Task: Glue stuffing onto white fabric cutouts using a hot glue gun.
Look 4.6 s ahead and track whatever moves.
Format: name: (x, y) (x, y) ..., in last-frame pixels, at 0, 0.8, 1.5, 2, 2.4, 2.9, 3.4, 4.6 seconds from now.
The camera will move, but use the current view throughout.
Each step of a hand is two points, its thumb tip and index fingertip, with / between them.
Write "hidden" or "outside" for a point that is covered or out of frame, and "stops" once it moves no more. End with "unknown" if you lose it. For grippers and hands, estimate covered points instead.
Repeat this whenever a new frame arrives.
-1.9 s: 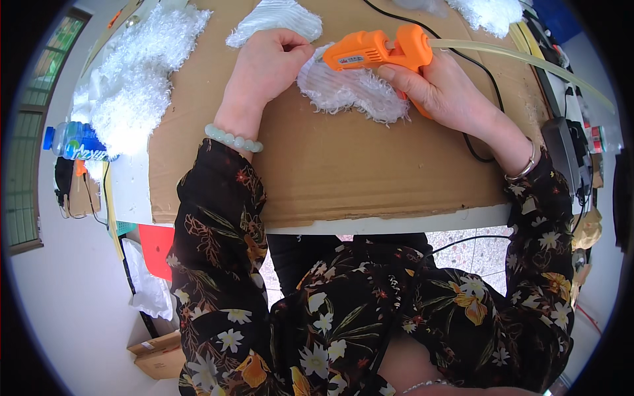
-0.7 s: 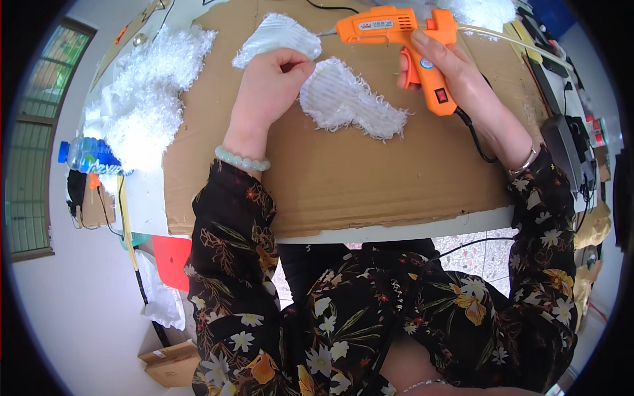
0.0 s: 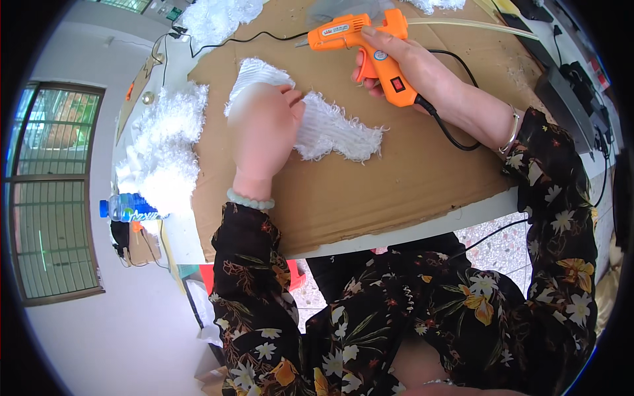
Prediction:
orange hot glue gun: (369, 42) (367, 47) (344, 53) (336, 55) (327, 65) (318, 70) (323, 69) (316, 72)
left hand: (295, 103)/(294, 94) (308, 115)/(311, 101) (324, 154)/(296, 120) (330, 155)/(297, 117) (330, 160)/(297, 127) (300, 157)/(279, 133) (310, 168)/(280, 135) (331, 200)/(290, 161)
right hand: (364, 28)/(359, 61) (360, 35)/(353, 60) (344, 40)/(337, 69) (323, 44)/(319, 71) (312, 59)/(315, 87) (302, 67)/(307, 98) (307, 63)/(313, 98) (302, 72)/(308, 97)

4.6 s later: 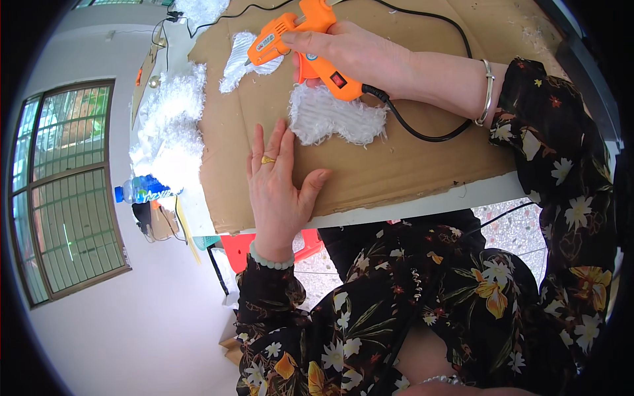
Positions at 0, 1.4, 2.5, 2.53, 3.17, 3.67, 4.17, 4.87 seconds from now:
orange hot glue gun: (300, 38) (303, 40) (301, 38) (301, 38) (299, 37) (353, 55) (351, 74) (351, 77)
left hand: (331, 169)/(289, 130) (279, 137)/(283, 123) (354, 196)/(323, 141) (355, 195)/(325, 139) (355, 204)/(315, 151) (354, 206)/(317, 154) unknown
right hand: (283, 40)/(297, 64) (281, 43)/(295, 61) (282, 45)/(295, 63) (282, 45)/(295, 63) (281, 45)/(285, 57) (335, 63)/(336, 77) (339, 88)/(350, 91) (344, 92)/(368, 98)

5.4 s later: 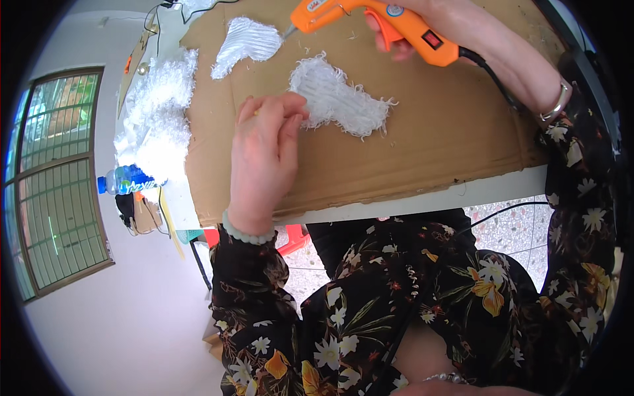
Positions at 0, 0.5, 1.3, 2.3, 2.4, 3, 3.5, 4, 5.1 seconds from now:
orange hot glue gun: (369, 10) (362, 11) outside outside outside outside outside outside outside
fluffy-edged white fabric cutout: (337, 97) (336, 88) (337, 84) (337, 84) (337, 84) (308, 87) (301, 86) (302, 88) (110, 123)
left hand: (302, 123)/(301, 106) (311, 106)/(293, 88) (316, 113)/(291, 84) (287, 57)/(305, 26) (301, 59)/(326, 28) (287, 96)/(292, 60) (244, 70)/(241, 50) (281, 96)/(267, 93) (99, 137)/(96, 133)
right hand: outside/(360, 21) outside/(339, 25) outside/(348, 19) outside outside outside outside outside outside

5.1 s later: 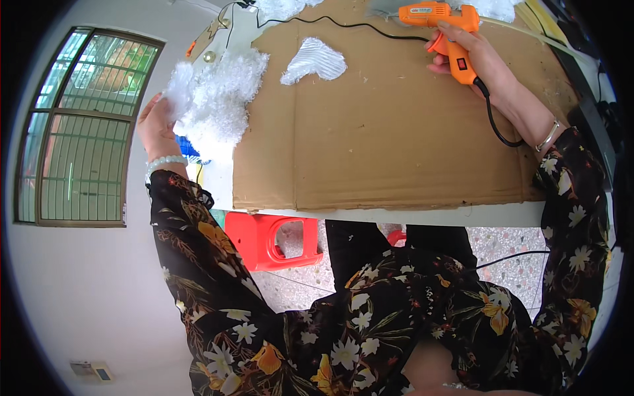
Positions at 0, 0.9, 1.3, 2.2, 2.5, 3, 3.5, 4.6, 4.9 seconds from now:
orange hot glue gun: (448, 26) (458, 22) (459, 21) (438, 16) (440, 14) (443, 17) (439, 23) stops
fluffy-edged white fabric cutout: (179, 89) (210, 104) (210, 104) hidden hidden hidden hidden hidden hidden
ribbed white fabric cutout: (314, 60) (314, 60) (314, 60) (314, 60) (314, 60) (314, 60) (316, 53) (336, 55) (287, 40)
left hand: (164, 99)/(161, 94) (214, 119)/(197, 100) (206, 106)/(189, 101) (298, 340)/(287, 333) (304, 313)/(304, 316) (301, 151)/(308, 133) (319, 72)/(324, 61) (330, 41)/(330, 42) (251, 22)/(254, 27)
right hand: (440, 23)/(432, 41) (459, 22)/(446, 35) (457, 19)/(443, 33) (431, 10)/(425, 23) (435, 10)/(428, 23) (438, 9)/(431, 26) (432, 15)/(427, 36) (423, 29)/(419, 33) (425, 28)/(419, 32)

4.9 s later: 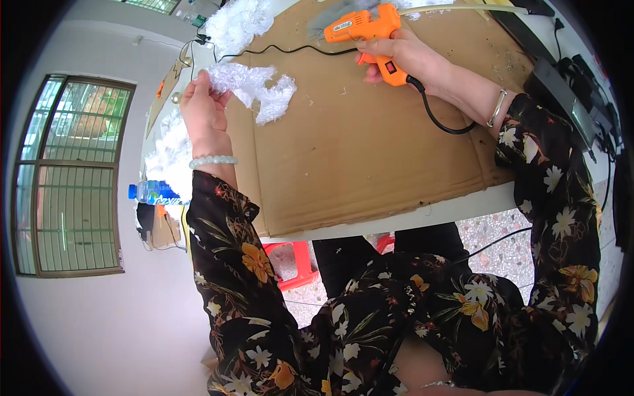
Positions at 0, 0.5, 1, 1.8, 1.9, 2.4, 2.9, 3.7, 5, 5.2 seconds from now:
orange hot glue gun: (371, 33) (372, 39) (375, 41) (373, 34) (383, 24) (383, 29) (395, 22) (388, 21) (404, 3) (405, 8)
ribbed white fabric cutout: (238, 81) (219, 113) (309, 138) (317, 135) stops
left hand: (203, 70)/(207, 73) (199, 98)/(207, 96) (309, 172)/(305, 150) (269, 128)/(272, 108) (298, 121)/(304, 104) (368, 140)/(361, 101) (376, 127)/(359, 85) (263, 86)/(252, 83) (345, 33)/(335, 25) (358, 40)/(348, 35)
right hand: (357, 43)/(356, 47) (360, 49)/(360, 55) (359, 43)/(359, 45) (360, 31)/(355, 32) (370, 31)/(365, 32) (373, 36)/(371, 41) (387, 26)/(382, 30) (379, 25)/(376, 31) (400, 7)/(394, 12) (394, 13)/(391, 17)

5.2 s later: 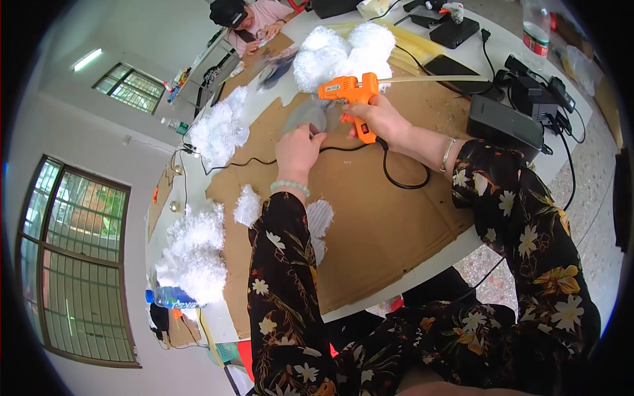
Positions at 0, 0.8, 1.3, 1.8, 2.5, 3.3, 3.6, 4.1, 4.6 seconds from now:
orange hot glue gun: (353, 96) (353, 97) (357, 92) (352, 99) (352, 100) (344, 105) stops
clear plastic cutout: (305, 121) (244, 126) (248, 135) (300, 128) (309, 119) (304, 118) (310, 116) (304, 120) (310, 134)
left hand: (323, 135)/(314, 132) (235, 139)/(233, 134) (248, 153)/(244, 152) (304, 144)/(305, 140) (326, 137)/(311, 127) (315, 135)/(302, 127) (320, 128)/(301, 120) (311, 121)/(292, 109) (270, 136)/(264, 119)
right hand: (344, 106)/(343, 109) (343, 106)/(342, 110) (345, 103)/(348, 111) (339, 109)/(341, 114) (340, 111)/(340, 112) (333, 115)/(333, 116) (336, 114)/(336, 117) (333, 119)/(332, 121) (335, 118)/(333, 122)

